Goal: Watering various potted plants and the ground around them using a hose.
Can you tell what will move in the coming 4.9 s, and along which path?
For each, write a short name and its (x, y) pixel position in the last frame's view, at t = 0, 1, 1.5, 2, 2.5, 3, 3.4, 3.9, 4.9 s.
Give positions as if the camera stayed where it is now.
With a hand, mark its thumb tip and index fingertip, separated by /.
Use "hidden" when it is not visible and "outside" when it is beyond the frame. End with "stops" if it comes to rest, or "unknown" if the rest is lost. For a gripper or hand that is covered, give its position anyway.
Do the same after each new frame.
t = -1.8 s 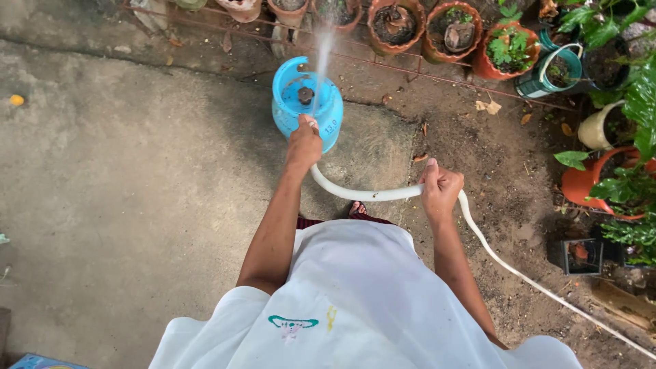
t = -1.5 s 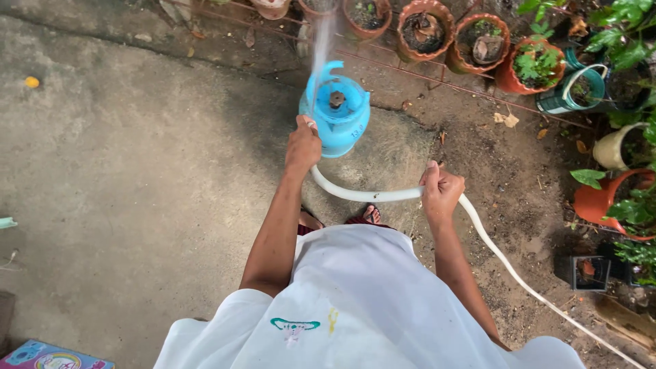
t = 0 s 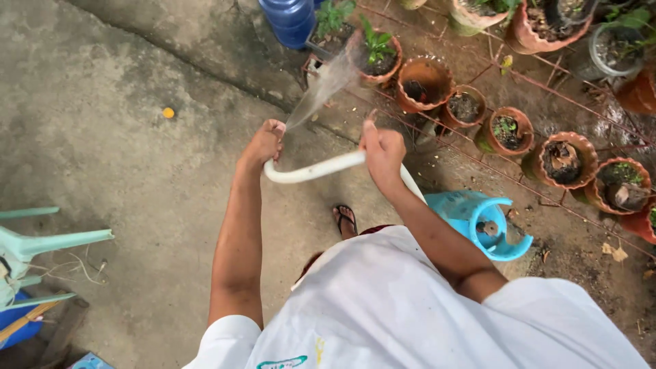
white garden hose: (316, 171) (280, 126) (302, 128) (318, 132) (326, 137) (341, 149) (356, 162) (372, 174) (393, 181)
left hand: (283, 128)/(285, 130) (266, 25)/(268, 23) (279, 21)/(281, 16) (308, 22)/(309, 18) (326, 28)/(328, 25) (360, 44)/(363, 39) (393, 58)/(396, 53) (423, 73)/(428, 71) (443, 69)/(445, 64)
right hand: (368, 123)/(364, 149) (353, 103)/(340, 129) (380, 109)/(363, 133) (399, 121)/(379, 142) (410, 131)/(388, 150) (429, 155)/(403, 170) (445, 181)/(415, 189) (459, 203)/(426, 209) (484, 215)/(449, 218)

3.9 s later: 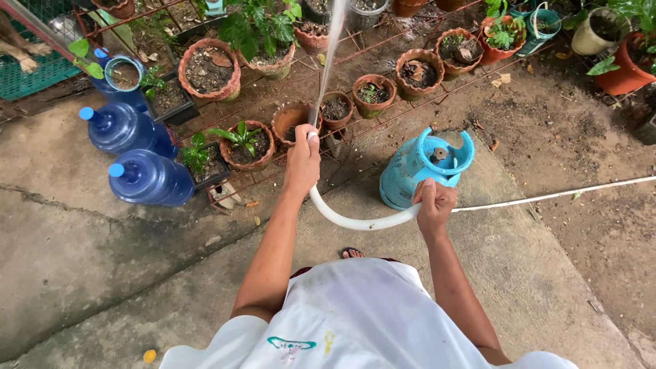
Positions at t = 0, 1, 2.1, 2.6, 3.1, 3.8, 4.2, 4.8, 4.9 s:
white garden hose: (363, 224) (380, 213) (381, 215) (382, 219) (389, 222) (399, 223) (393, 229) (403, 227) (407, 226)
left hand: (315, 137)/(314, 132) (323, 123)/(320, 119) (325, 139)/(322, 135) (327, 147)/(325, 144) (347, 144)/(346, 142) (369, 154)/(370, 156) (352, 168)/(353, 171) (376, 147)/(378, 147) (383, 143)/(385, 143)
right hand: (430, 178)/(416, 203) (449, 168)/(434, 191) (449, 165)/(435, 190) (446, 167)/(434, 193) (456, 171)/(441, 195) (471, 174)/(456, 200) (456, 174)/(445, 199) (470, 175)/(457, 199) (478, 177)/(463, 202)

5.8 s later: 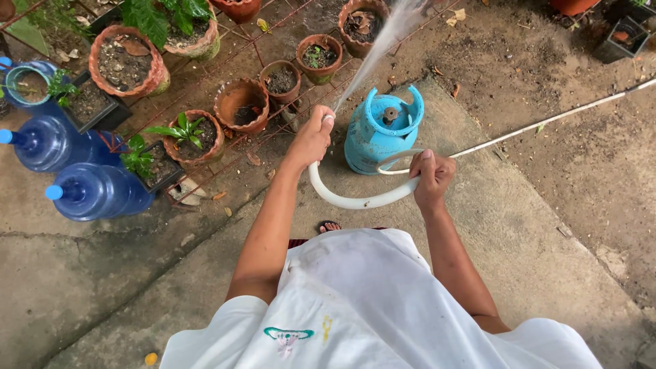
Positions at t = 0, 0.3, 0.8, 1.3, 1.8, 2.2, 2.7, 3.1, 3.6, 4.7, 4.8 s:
white garden hose: (359, 203) (362, 204) (348, 204) (308, 222) (284, 244) (272, 262) (202, 362) outside outside outside outside
left hand: (331, 119)/(333, 120) (338, 118)/(339, 119) (290, 128)/(289, 125) (220, 181)/(216, 178) (193, 235)/(187, 233) (199, 252)/(199, 250) (110, 339)/(106, 335) outside outside outside outside
right hand: (429, 151)/(414, 175) (434, 153)/(418, 178) (410, 144)/(400, 170) (335, 149)/(342, 175) (284, 169)/(301, 190) (259, 191)/(279, 211) (183, 300)/(207, 317) outside outside outside outside

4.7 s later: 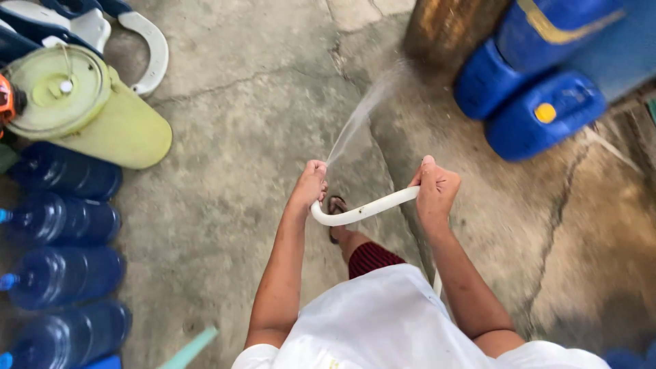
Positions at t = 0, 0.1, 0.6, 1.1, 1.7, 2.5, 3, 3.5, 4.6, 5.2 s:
white garden hose: (359, 213) (349, 165) (304, 5) outside outside outside outside outside outside outside
left hand: (323, 165)/(327, 168) (313, 133)/(317, 136) outside/(285, 2) outside outside outside outside outside outside outside
right hand: (429, 159)/(414, 187) (410, 110)/(398, 139) outside outside outside outside outside outside outside outside

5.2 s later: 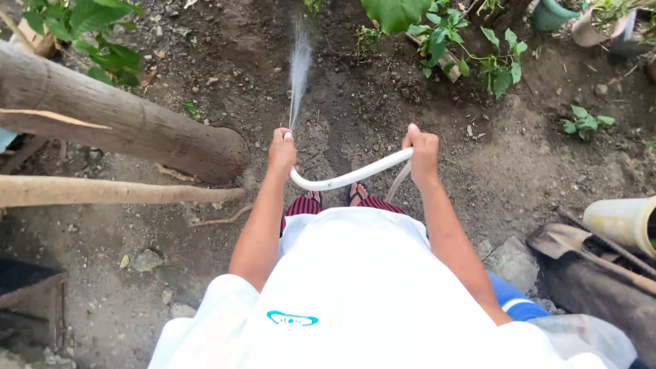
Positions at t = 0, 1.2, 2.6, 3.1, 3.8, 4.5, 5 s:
white garden hose: (351, 177) (350, 181) (339, 182) (342, 194) (386, 206) (426, 223) (443, 232)
left hand: (289, 133)/(291, 130) (291, 130)/(294, 127) (287, 121)/(290, 121) (300, 124)/(303, 124) (338, 133)/(338, 133) (379, 152)/(378, 151) (407, 155)/(405, 155)
right hand: (413, 124)/(408, 150) (423, 140)/(412, 163) (417, 148)/(404, 171) (423, 170)/(407, 190) (472, 183)/(454, 203) (512, 202)/(493, 220) (537, 221)/(513, 237)

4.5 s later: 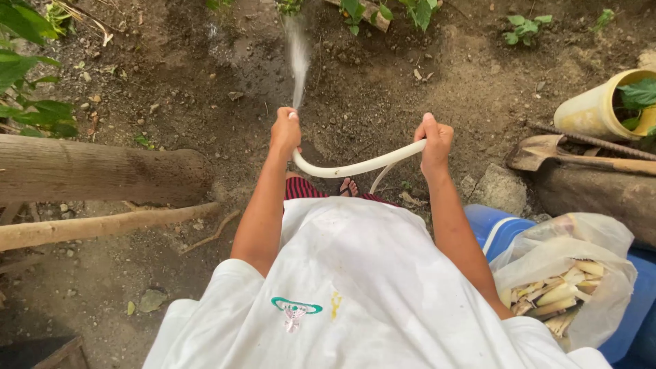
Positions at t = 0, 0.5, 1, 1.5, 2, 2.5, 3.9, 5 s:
white garden hose: (359, 168) (377, 171) (379, 172) (381, 175) (383, 177) (386, 179) (414, 193) (413, 194)
left hand: (292, 113)/(293, 114) (319, 107)/(320, 108) (320, 107)/(322, 108) (321, 110)/(323, 111) (324, 112)/(325, 113) (329, 112)/(329, 112) (380, 114)/(380, 114) (379, 113)/(378, 117)
right hand: (429, 116)/(419, 142) (457, 127)/(442, 151) (461, 129)/(445, 153) (463, 132)/(447, 156) (466, 135)/(449, 158) (471, 138)/(454, 162) (517, 174)/(492, 191) (512, 174)/(485, 192)

